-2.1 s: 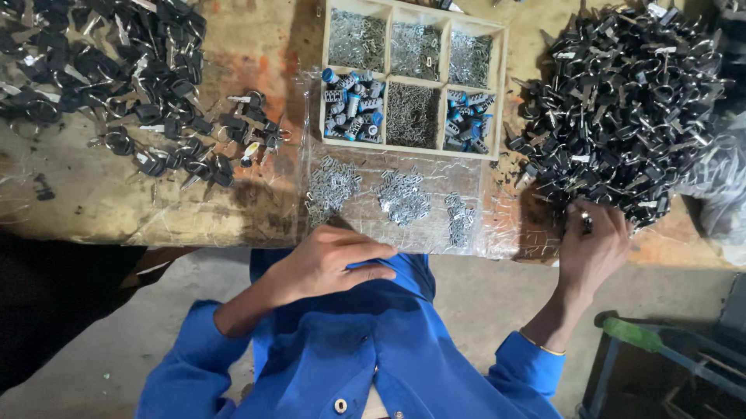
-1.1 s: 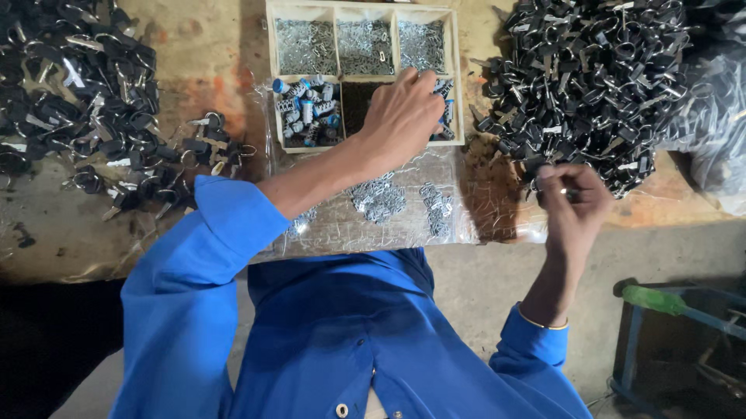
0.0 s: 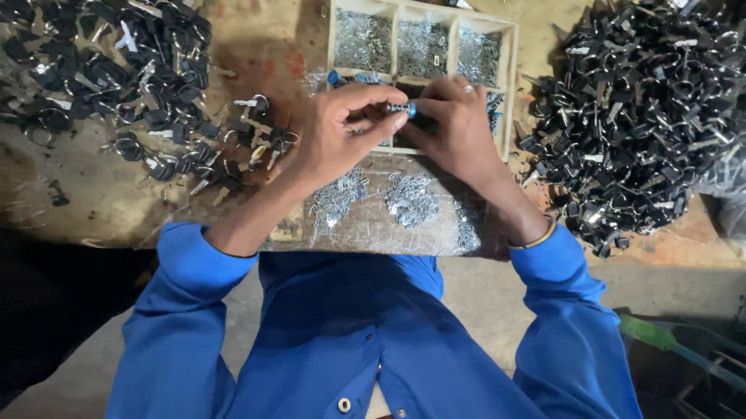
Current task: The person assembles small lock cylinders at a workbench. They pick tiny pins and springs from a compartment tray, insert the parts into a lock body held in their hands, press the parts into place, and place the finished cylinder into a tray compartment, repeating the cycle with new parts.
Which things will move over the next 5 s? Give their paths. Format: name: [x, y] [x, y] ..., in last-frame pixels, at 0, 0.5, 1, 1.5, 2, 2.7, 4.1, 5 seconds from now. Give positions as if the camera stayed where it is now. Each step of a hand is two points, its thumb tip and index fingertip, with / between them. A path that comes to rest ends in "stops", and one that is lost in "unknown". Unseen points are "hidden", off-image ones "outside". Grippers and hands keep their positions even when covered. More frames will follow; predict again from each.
blue-capped lock cylinder: [400, 108] [408, 85] [414, 83] [409, 83] [409, 82] [412, 80] [407, 86] [414, 81]
left hand: [398, 119]/[401, 99] [403, 98]/[409, 71] [406, 97]/[409, 71] [407, 97]/[405, 75] [406, 94]/[404, 74] [404, 94]/[403, 73] [408, 96]/[402, 78] [402, 88]/[401, 76]
right hand: [406, 128]/[411, 109] [431, 89]/[437, 80] [434, 81]/[439, 72] [421, 88]/[420, 76] [425, 83]/[421, 75] [425, 97]/[428, 81] [416, 90]/[417, 76] [430, 76]/[429, 66]

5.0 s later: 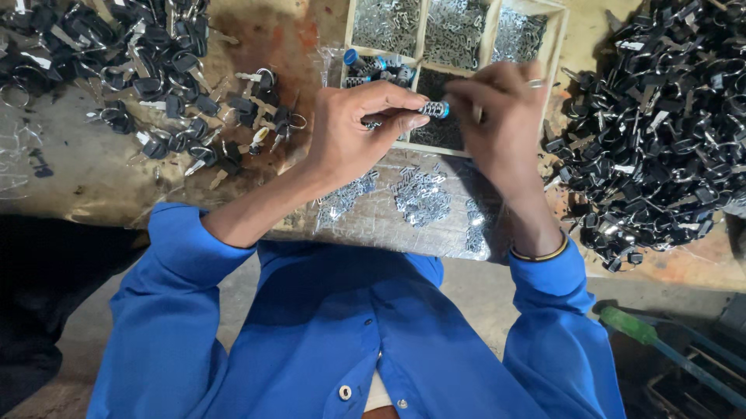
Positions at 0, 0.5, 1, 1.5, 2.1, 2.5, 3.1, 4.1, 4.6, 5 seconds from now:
blue-capped lock cylinder: [434, 109] [433, 109] [435, 114] [433, 116] [433, 115] [429, 114] [430, 122] [379, 282] [392, 282] [392, 280]
left hand: [418, 115]/[419, 102] [415, 114]/[418, 101] [423, 122]/[423, 107] [421, 123]/[421, 106] [421, 123]/[422, 106] [421, 122]/[422, 107] [415, 130]/[415, 115] [369, 290]/[365, 276] [385, 291]/[382, 279] [382, 291]/[380, 278]
right hand: [452, 97]/[452, 87] [455, 90]/[476, 96] [446, 104]/[450, 104] [444, 111]/[445, 105] [442, 111]/[441, 102] [447, 125]/[443, 104] [496, 179]/[507, 173] [436, 292]/[469, 267] [445, 300]/[449, 298] [407, 293]/[414, 285]

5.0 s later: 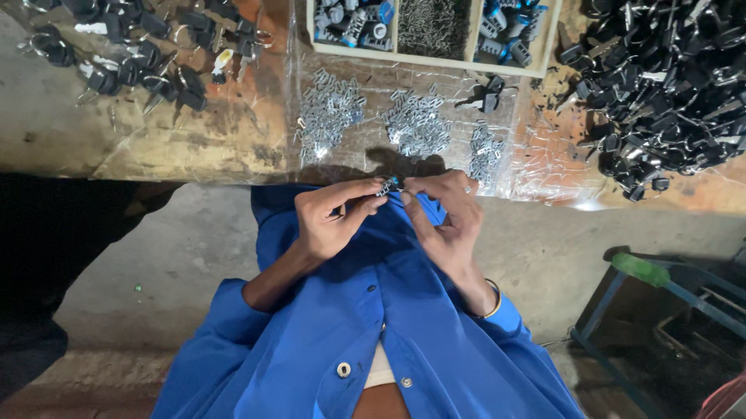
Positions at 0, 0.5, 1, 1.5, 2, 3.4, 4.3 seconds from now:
right hand: [406, 197]/[413, 184] [401, 206]/[406, 199] [442, 202]/[457, 181] [408, 208]/[399, 194] [387, 202]/[390, 188] [388, 206]/[396, 201] [410, 212]/[413, 208]

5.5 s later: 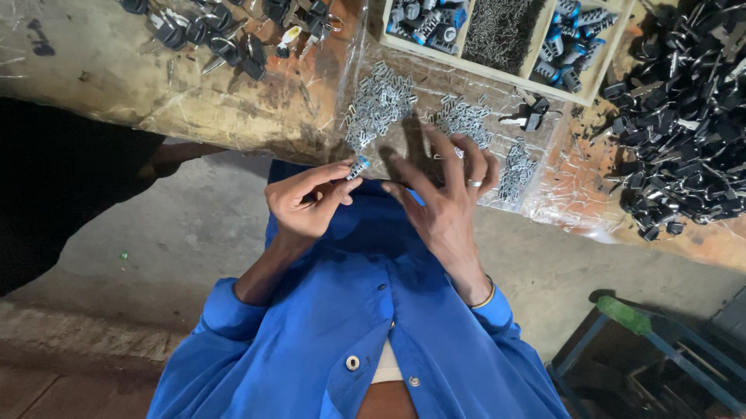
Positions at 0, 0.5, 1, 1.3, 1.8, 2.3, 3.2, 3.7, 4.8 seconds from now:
blue-capped lock cylinder: [358, 168] [402, 181] [412, 186] [416, 188] [414, 187] [414, 187] [425, 207] [423, 188] hidden
black-headed keys on a ring: [530, 114] [530, 114] [530, 114] [530, 114] [530, 114] [530, 114] [530, 114] [475, 188] hidden
left hand: [346, 181]/[344, 169] [393, 197]/[392, 180] [392, 199]/[400, 191] [398, 194]/[403, 183] [398, 199]/[401, 183] [404, 199]/[402, 183] [420, 211]/[426, 198] [421, 191]/[426, 176] [431, 216]/[432, 185]
right hand: [386, 190]/[399, 163] [419, 195]/[417, 182] [412, 206]/[419, 198] [497, 192]/[515, 178] [475, 210]/[492, 194] [436, 212]/[436, 193] [510, 150]/[535, 129] [473, 196]/[484, 179] [737, 53]/outside

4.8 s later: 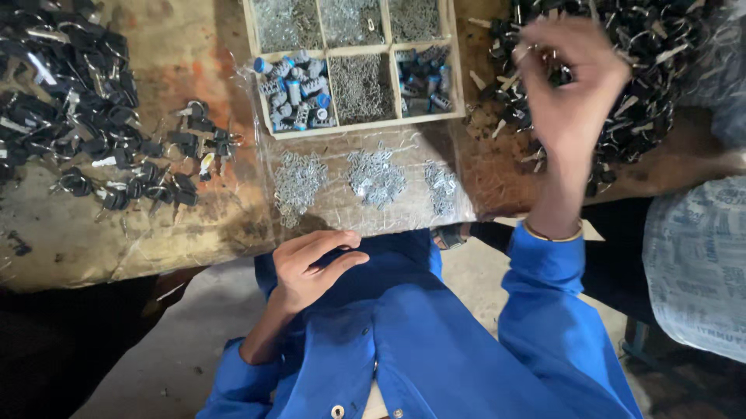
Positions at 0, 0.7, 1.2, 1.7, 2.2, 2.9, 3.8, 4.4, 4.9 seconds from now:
blue-capped lock cylinder: hidden hidden hidden [414, 22] [330, 81] [333, 56] [330, 22] [328, 37] [333, 27]
black-headed keys on a ring: hidden [515, 133] [523, 145] [522, 142] [516, 127] [410, 109] hidden hidden hidden
left hand: [364, 256]/[350, 233] [396, 82]/[399, 63] [409, 46]/[410, 46] [422, 31]/[421, 12] [333, 89]/[329, 68] [329, 71]/[324, 46] [327, 39]/[319, 16] [330, 47]/[320, 33] [328, 43]/[321, 27]
right hand: [517, 51]/[527, 39] [531, 126]/[532, 120] [500, 143]/[517, 136] [511, 145]/[526, 128] [524, 126]/[533, 132] [407, 113]/[407, 98] [349, 22]/[347, 8] [342, 39]/[330, 20] [361, 31]/[361, 19]

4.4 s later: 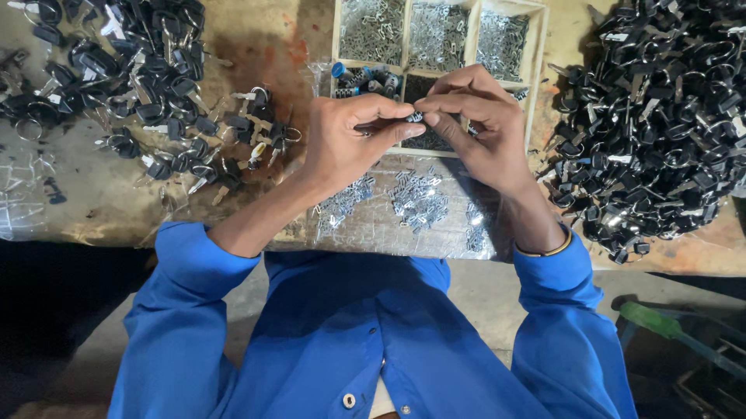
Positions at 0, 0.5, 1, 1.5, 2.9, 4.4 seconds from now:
right hand: [427, 119]/[422, 103] [444, 108]/[448, 100] [437, 112]/[437, 102] [428, 119]/[428, 106] [434, 116]/[430, 104] [437, 110]/[432, 101]

